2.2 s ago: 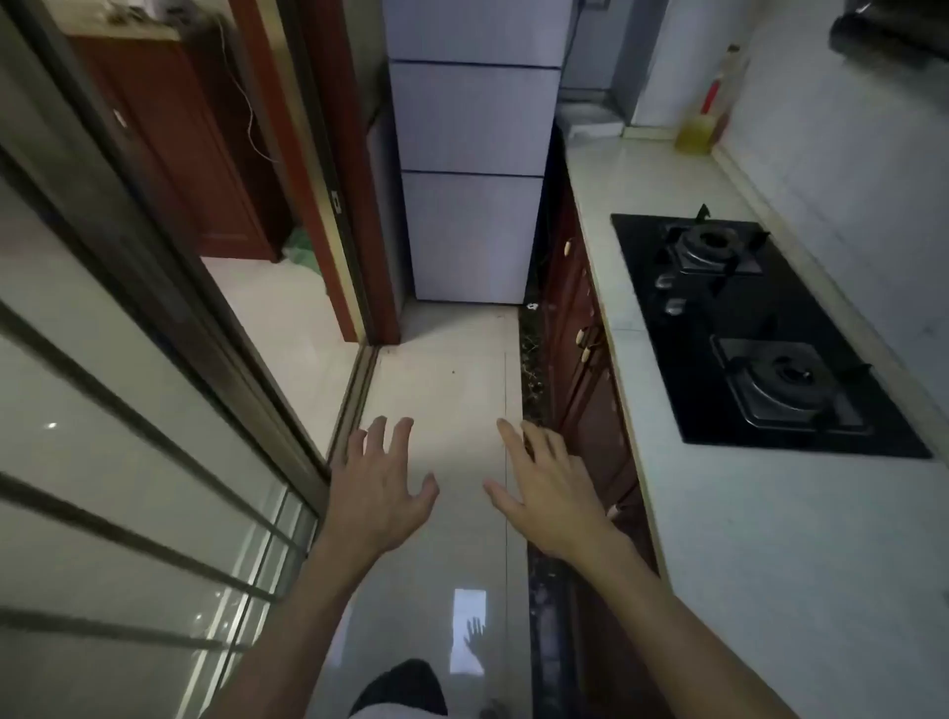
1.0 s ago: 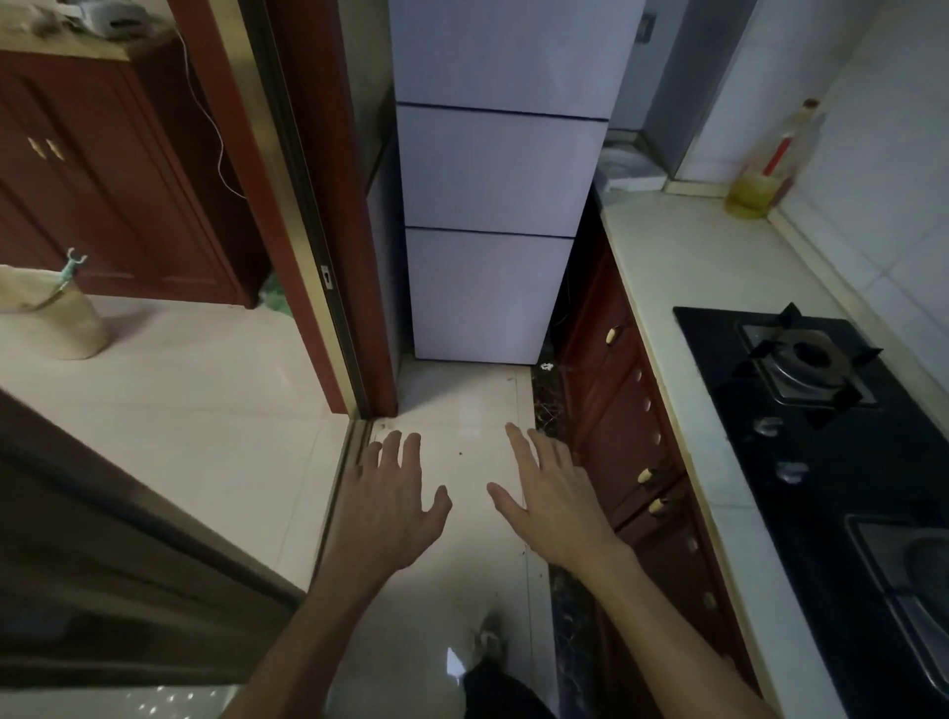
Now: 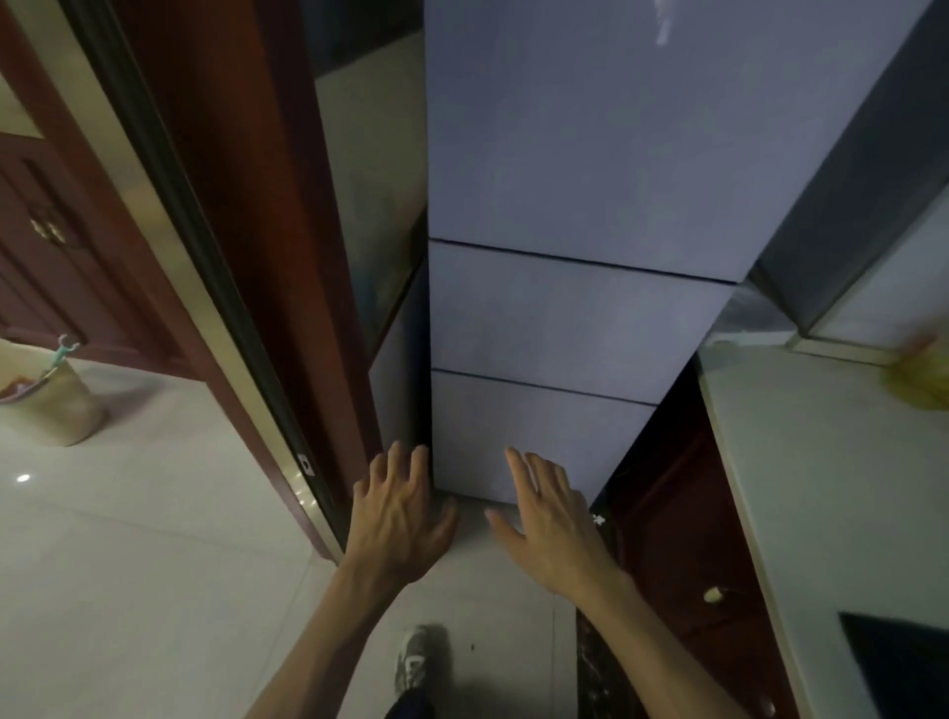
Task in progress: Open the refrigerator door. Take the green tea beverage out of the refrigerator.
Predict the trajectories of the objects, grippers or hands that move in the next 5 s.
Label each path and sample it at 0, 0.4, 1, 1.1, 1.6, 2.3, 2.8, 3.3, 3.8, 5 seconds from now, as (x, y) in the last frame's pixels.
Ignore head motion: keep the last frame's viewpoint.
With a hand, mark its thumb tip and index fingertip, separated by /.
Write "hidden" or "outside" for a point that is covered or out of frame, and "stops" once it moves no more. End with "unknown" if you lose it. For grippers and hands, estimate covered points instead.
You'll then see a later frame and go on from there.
white upper refrigerator door: (630, 126) (630, 126) (630, 126) (630, 126) (630, 126) outside outside outside outside outside
left hand: (461, 497)/(424, 444) (453, 307)/(430, 277) (488, 97)/(449, 60) (487, 57)/outside outside outside outside outside outside outside
right hand: (489, 506)/(511, 443) (484, 318)/(509, 279) (509, 62)/(535, 5) (514, 22)/outside outside outside outside outside outside unknown

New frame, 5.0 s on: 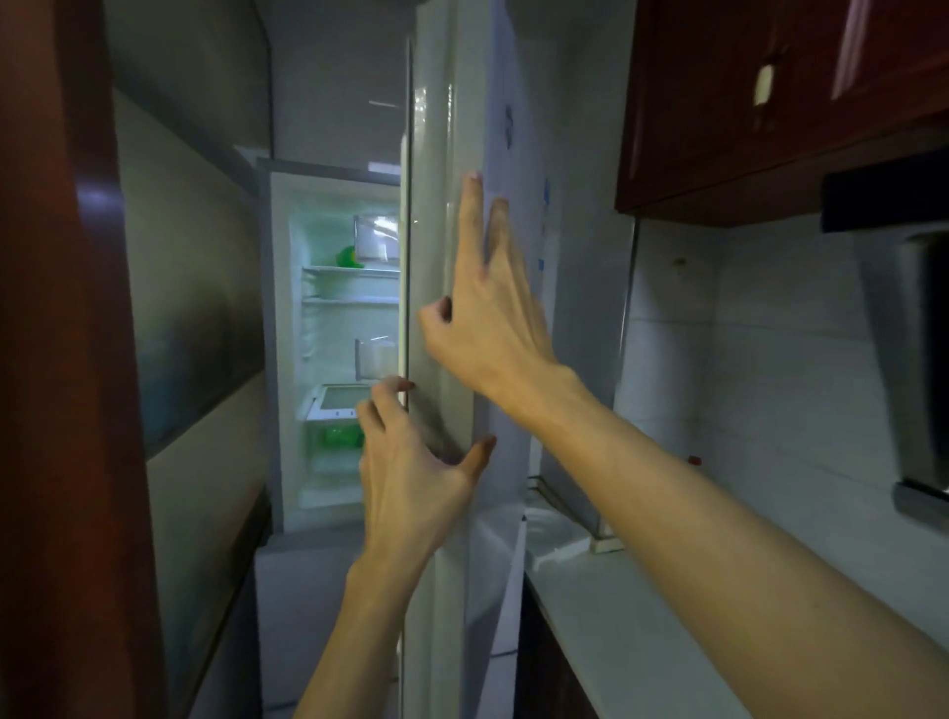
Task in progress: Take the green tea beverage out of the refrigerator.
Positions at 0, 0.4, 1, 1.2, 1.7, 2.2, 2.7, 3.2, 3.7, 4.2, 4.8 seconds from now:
white upper refrigerator door: (474, 385) (573, 388) (634, 375) (633, 375) (624, 374) (624, 375) (627, 366) stops
left hand: (496, 441)/(414, 381) (656, 472)/(585, 393) (816, 489)/(775, 406) (842, 500)/(805, 408) (882, 523)/(850, 418) (893, 519)/(861, 415) (919, 525)/(870, 416) (878, 518)/(849, 415) (697, 502)/(666, 433) (664, 567)/(652, 507) (661, 565)/(658, 522)
right hand: (438, 302)/(478, 173) (615, 303)/(698, 176) (766, 305)/(865, 214) (788, 314)/(878, 228) (791, 326)/(895, 237) (782, 342)/(874, 263) (781, 347)/(872, 272) (780, 343)/(870, 278) (758, 422)/(808, 378) (661, 503)/(700, 451) (652, 536)/(694, 462)

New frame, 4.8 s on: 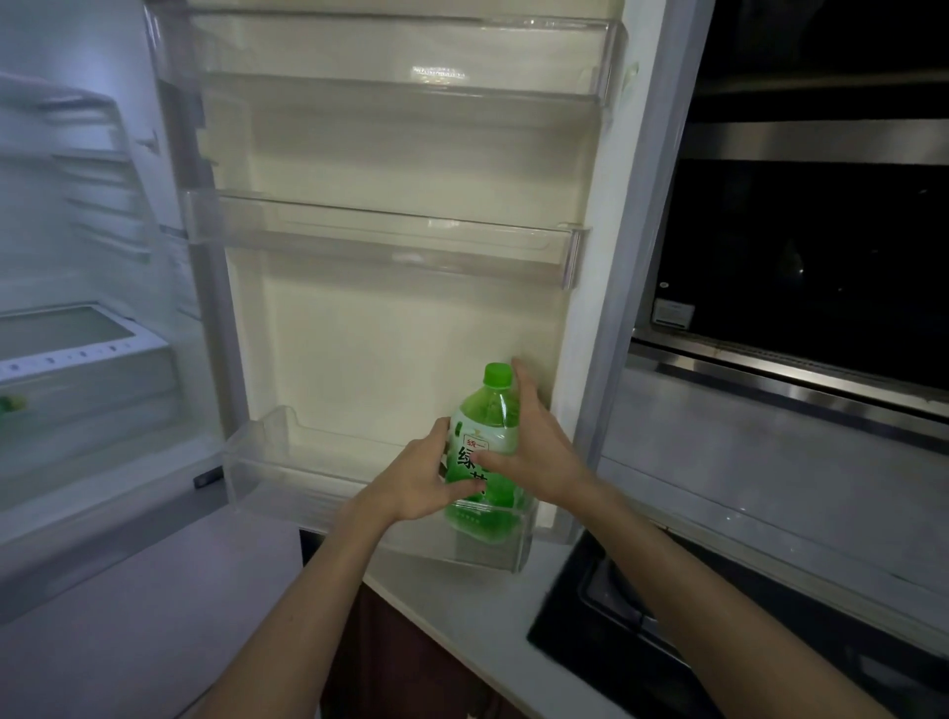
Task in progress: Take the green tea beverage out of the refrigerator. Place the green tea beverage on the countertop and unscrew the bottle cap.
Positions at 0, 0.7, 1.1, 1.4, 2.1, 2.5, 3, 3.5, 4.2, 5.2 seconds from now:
green tea bottle: (486, 457) (489, 450) (484, 438) (485, 418) (476, 396) (483, 432) (602, 475) (911, 549) outside outside
green bottle cap: (498, 374) (503, 369) (499, 357) (500, 339) (498, 291) (488, 311) (602, 332) (918, 394) outside hidden
left hand: (485, 483)/(469, 435) (488, 475)/(472, 432) (484, 462)/(465, 416) (484, 445)/(461, 393) (474, 413)/(447, 372) (499, 457)/(448, 406) (628, 513)/(557, 440) outside/(838, 493) outside outside
right hand: (473, 457)/(503, 359) (470, 444)/(487, 381) (466, 428)/(483, 371) (469, 414)/(486, 354) (470, 376)/(483, 319) (476, 409)/(479, 342) (609, 454)/(600, 379) outside/(934, 441) outside unknown

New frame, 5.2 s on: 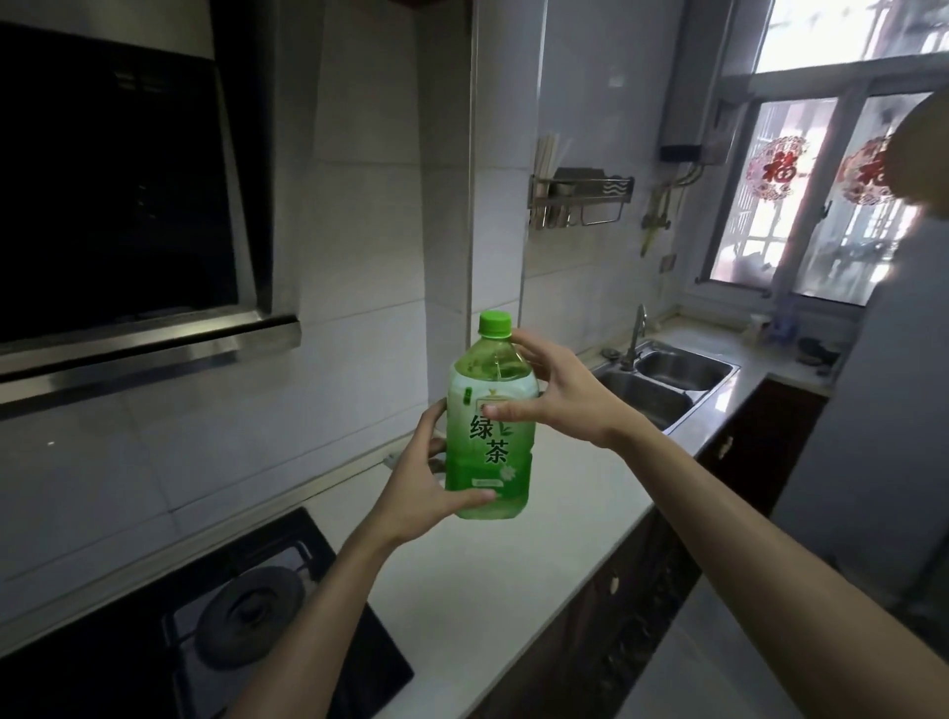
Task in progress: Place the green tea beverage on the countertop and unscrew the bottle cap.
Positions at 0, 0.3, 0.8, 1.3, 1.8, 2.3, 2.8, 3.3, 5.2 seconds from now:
green tea bottle: (491, 426) (515, 421) (493, 433) (477, 494) (472, 523) stops
green bottle cap: (495, 323) (528, 333) (500, 364) (476, 432) (474, 468) (476, 473) (480, 453) hidden hidden
left hand: (498, 497)/(455, 400) (521, 485)/(478, 405) (500, 483)/(464, 425) (492, 535)/(454, 492) (490, 559)/(446, 524) (496, 558)/(446, 521) (502, 520)/(461, 489) (498, 520)/(476, 496) (498, 522)/(468, 499)
right hand: (488, 407)/(486, 345) (514, 404)/(510, 354) (493, 424)/(491, 383) (478, 494)/(467, 454) (481, 528)/(459, 490) (480, 539)/(458, 498) (457, 491)/(470, 487) (458, 493)/(465, 491) (458, 501)/(450, 486)

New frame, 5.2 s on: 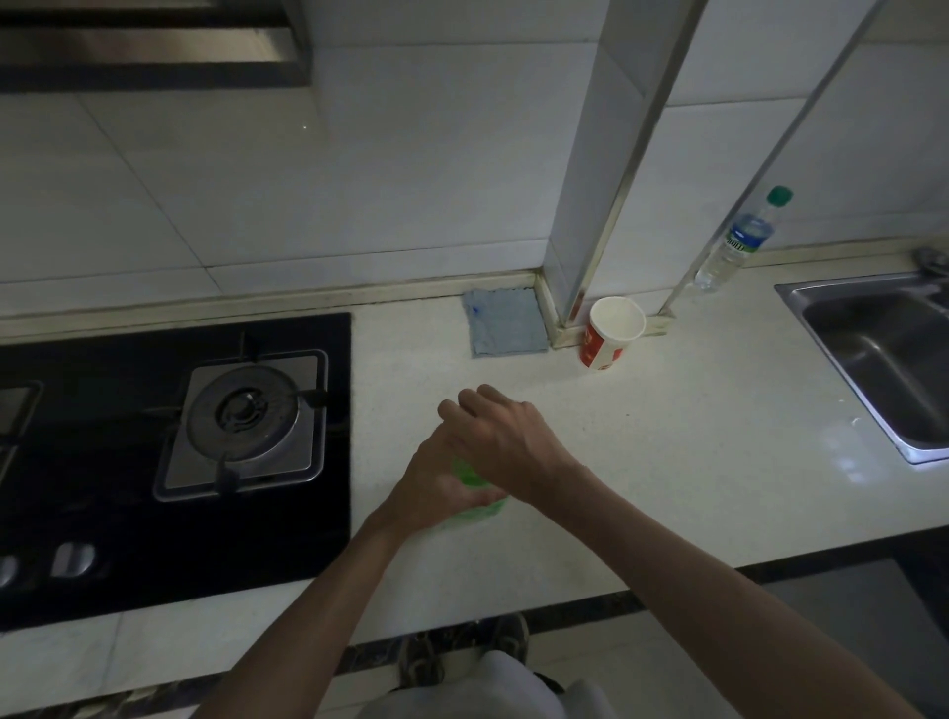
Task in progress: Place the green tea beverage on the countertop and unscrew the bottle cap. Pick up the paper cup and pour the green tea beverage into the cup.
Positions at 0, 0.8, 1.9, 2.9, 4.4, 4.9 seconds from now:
green tea bottle: (474, 483) (482, 470) (489, 470) (492, 462) (482, 466) (483, 467)
green bottle cap: hidden (510, 429) (587, 504) stops
red and white paper cup: (611, 332) (611, 332) (611, 332) (611, 332) (567, 453) (583, 440)
left hand: (509, 493)/(490, 434) (513, 491)/(492, 434) (516, 491)/(493, 429) (520, 491)/(495, 426) (511, 503)/(469, 427) (500, 507)/(472, 444)
right hand: (456, 445)/(451, 421) (505, 447)/(508, 430) (585, 522)/(581, 491) (602, 362)/(646, 334) (544, 483)/(571, 430) (560, 466)/(584, 422)

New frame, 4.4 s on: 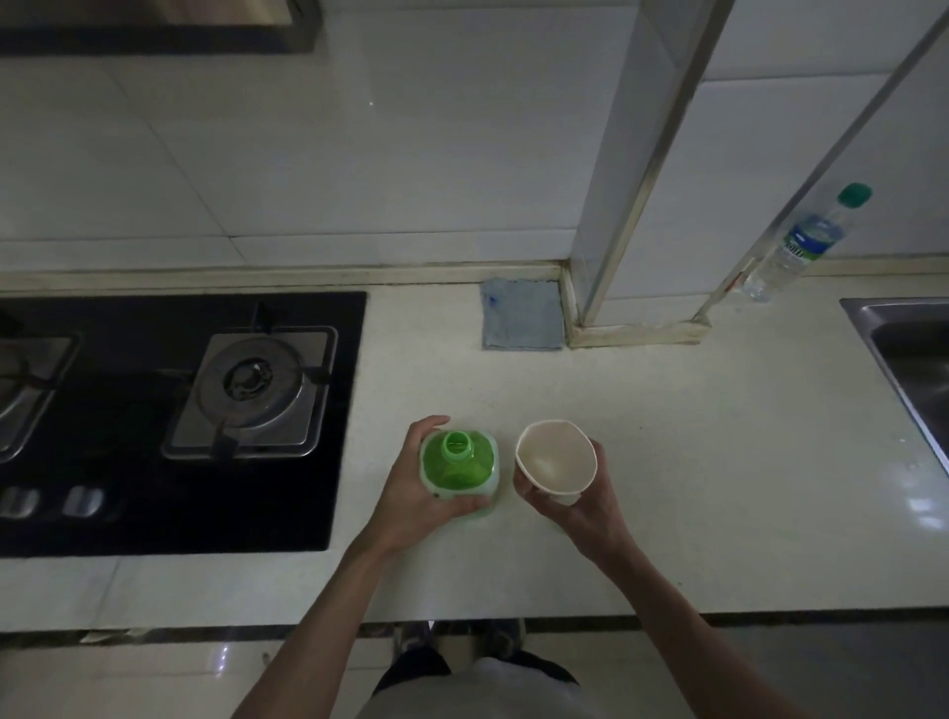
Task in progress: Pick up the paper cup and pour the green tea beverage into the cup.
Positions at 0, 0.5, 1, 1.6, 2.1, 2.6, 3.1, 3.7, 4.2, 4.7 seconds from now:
green tea bottle: (460, 465) (465, 466) (468, 359) (443, 68) outside outside outside outside outside outside
red and white paper cup: (556, 463) (575, 451) (621, 361) (717, 80) outside outside outside outside outside outside
left hand: (485, 508)/(451, 423) (478, 510)/(458, 441) (489, 403)/(458, 322) (496, 117)/outside outside outside outside outside outside (510, 24)/outside
right hand: (527, 491)/(565, 439) (545, 476)/(581, 431) (602, 392)/(634, 319) (689, 120)/outside outside outside outside (726, 5)/outside outside outside

